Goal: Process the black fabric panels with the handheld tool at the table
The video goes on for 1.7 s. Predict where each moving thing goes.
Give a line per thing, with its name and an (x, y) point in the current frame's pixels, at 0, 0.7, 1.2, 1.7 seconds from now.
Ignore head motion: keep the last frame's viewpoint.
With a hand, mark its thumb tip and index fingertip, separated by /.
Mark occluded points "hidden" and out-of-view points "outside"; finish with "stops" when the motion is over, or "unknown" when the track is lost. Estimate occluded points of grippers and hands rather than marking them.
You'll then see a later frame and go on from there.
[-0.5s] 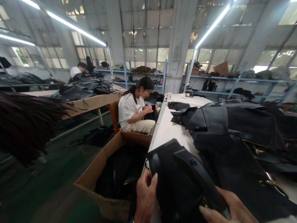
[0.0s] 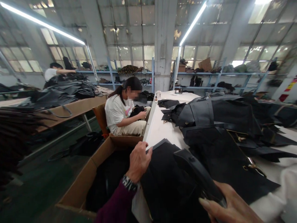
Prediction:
black handheld tool: hidden (213, 174) (221, 193) outside
stack of black fabric panels: (169, 185) (173, 181) outside outside
left hand: (150, 148)/(150, 150) (172, 155)/(175, 150) (177, 184)/(179, 172) (173, 212)/(174, 201)

